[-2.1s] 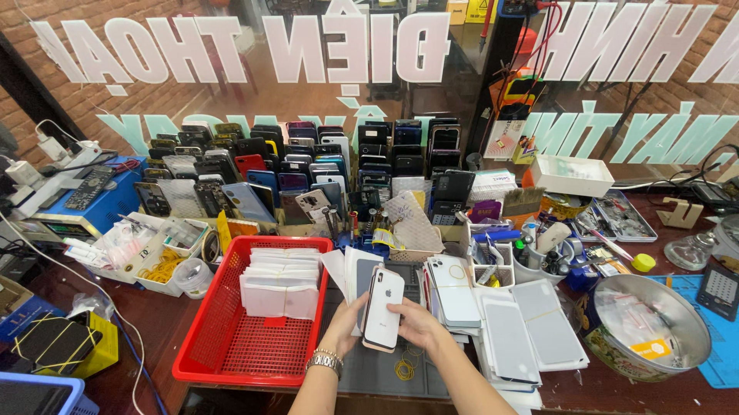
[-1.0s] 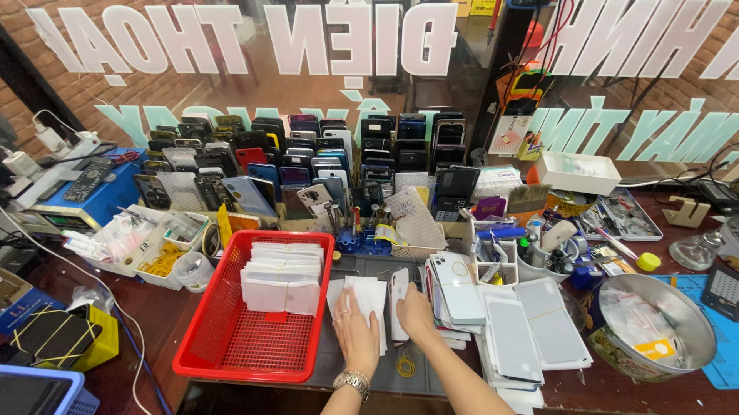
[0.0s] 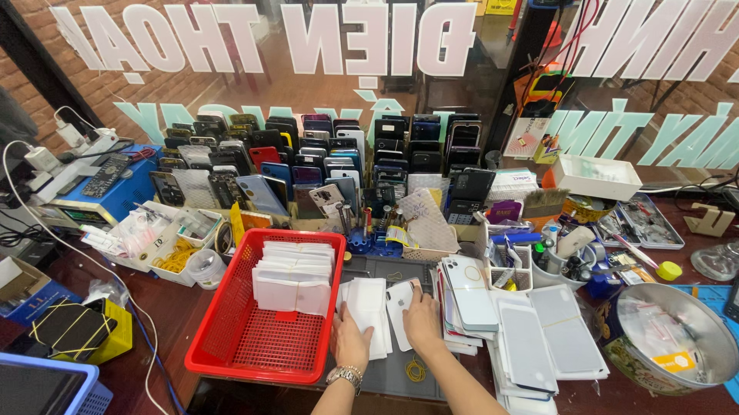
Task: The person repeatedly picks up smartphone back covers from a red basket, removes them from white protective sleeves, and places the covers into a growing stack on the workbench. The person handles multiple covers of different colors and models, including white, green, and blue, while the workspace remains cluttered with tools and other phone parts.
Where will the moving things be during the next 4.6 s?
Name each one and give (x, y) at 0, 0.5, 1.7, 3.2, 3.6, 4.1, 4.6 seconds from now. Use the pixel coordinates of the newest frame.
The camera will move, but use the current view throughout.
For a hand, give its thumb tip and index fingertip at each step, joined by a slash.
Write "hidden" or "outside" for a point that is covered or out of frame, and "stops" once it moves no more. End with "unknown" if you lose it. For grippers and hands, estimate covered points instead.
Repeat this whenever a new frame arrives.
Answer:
white iPhone back cover: (405, 312) (404, 311) (401, 294) stops
stack of phone back covers: (406, 317) (401, 321) (418, 332) stops
bunch of white protective sleeves: (364, 316) (364, 316) (369, 332) stops
left hand: (370, 330)/(340, 301) (366, 328)/(349, 301) (382, 297)/(387, 293) (374, 281)/(381, 284) (375, 284)/(376, 288) (378, 288)/(378, 285) (373, 292)/(370, 290)
right hand: (403, 313)/(419, 286) (403, 314)/(420, 291) (408, 286)/(404, 283) (379, 305)/(399, 274) (382, 308)/(401, 273) (383, 307)/(403, 269) (388, 296)/(403, 273)

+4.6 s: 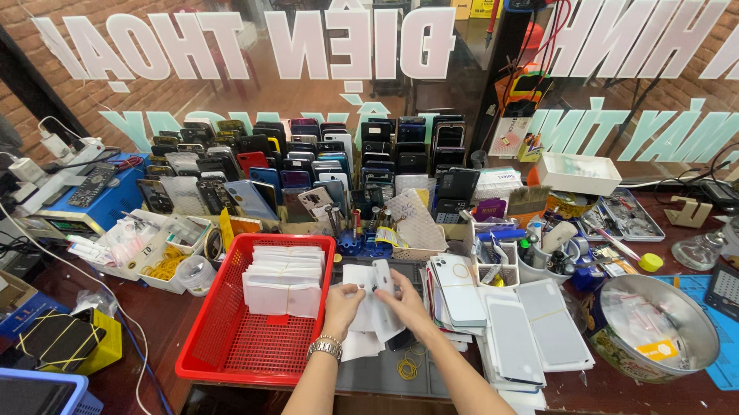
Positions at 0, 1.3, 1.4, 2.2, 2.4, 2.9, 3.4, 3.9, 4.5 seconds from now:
white iPhone back cover: (386, 293) (387, 276) (388, 274) (404, 249) (405, 250) (386, 275) hidden hidden hidden
bunch of white protective sleeves: (359, 330) (359, 330) (359, 330) (359, 330) (359, 330) (359, 330) (359, 330) (352, 316) (341, 313)
white protective sleeve: (360, 297) (353, 280) (361, 277) (377, 313) (376, 311) (375, 317) (372, 320) (379, 308) (351, 319)
left hand: (364, 293)/(361, 290) (353, 278)/(336, 257) (360, 280)/(331, 256) (384, 298)/(386, 297) (380, 295)/(384, 297) (379, 293)/(385, 300) (367, 285)/(374, 291) (353, 289)/(348, 269) (331, 293)/(324, 275)
right hand: (378, 295)/(394, 272) (389, 281)/(387, 273) (394, 274)/(393, 266) (407, 257)/(412, 244) (405, 259)/(411, 245) (393, 273)/(392, 258) (379, 280)/(375, 273) (388, 311)/(395, 299) (357, 327)/(366, 309)

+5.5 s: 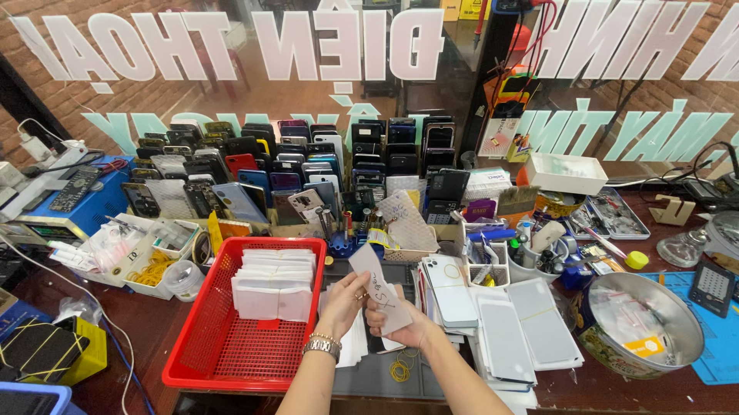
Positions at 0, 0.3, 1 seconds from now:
stack of phone back covers: (394, 323) (394, 323) (385, 310)
white sleeve with handwriting: (380, 289) (367, 291) (351, 302)
left hand: (362, 271)/(371, 269) (361, 274)/(360, 270) (344, 292)/(349, 290)
right hand: (380, 289)/(370, 306) (377, 280)/(367, 278) (378, 321)/(400, 282)

